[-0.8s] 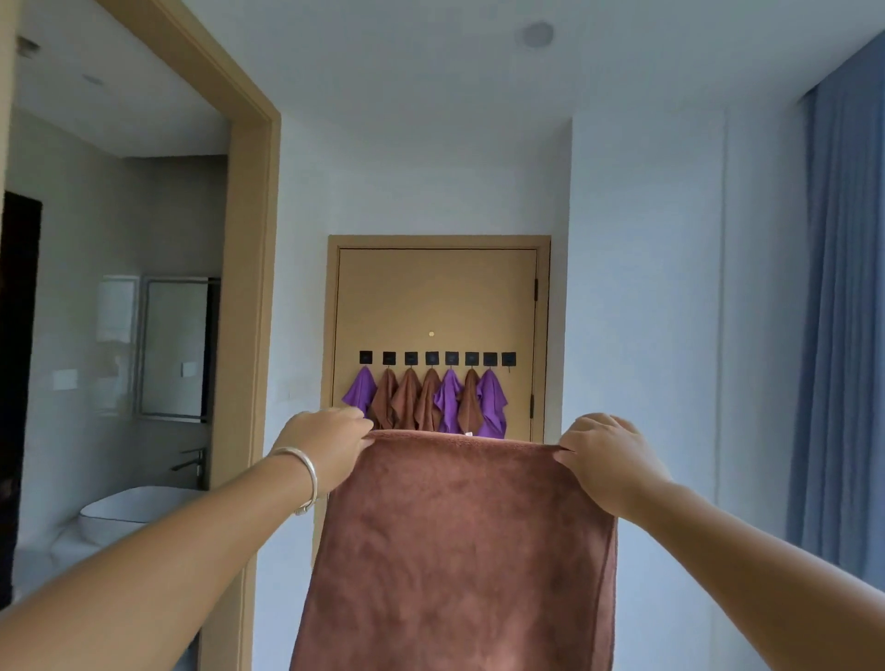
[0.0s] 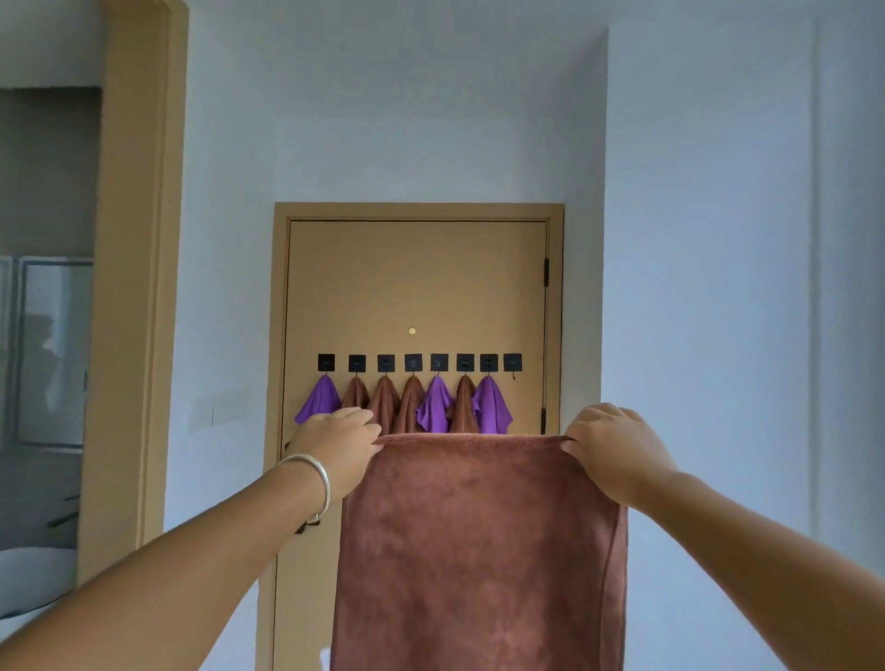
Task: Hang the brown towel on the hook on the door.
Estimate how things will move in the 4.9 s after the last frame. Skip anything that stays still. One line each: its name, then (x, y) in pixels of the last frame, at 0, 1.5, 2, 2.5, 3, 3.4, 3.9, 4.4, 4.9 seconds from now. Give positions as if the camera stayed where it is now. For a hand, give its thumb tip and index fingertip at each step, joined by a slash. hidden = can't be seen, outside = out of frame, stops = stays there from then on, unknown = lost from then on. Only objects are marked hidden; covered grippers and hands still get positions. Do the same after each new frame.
brown towel: (480, 553) (497, 411) (511, 407) (508, 413) (515, 417) (518, 413) (518, 416) (511, 417) (509, 415)
left hand: (381, 432)/(374, 437) (469, 369)/(466, 373) (486, 374)/(508, 368) (496, 379)/(504, 379) (506, 399)/(510, 399) (518, 402)/(512, 396) (501, 433)/(503, 429) (443, 429)/(442, 409) (441, 423)/(436, 402)
right hand: (562, 436)/(568, 449) (540, 362)/(547, 367) (545, 361)/(544, 365) (536, 373)/(536, 375) (520, 400)/(520, 396) (524, 388)/(522, 380) (511, 404)/(524, 394) (499, 413)/(502, 396) (450, 417)/(445, 402)

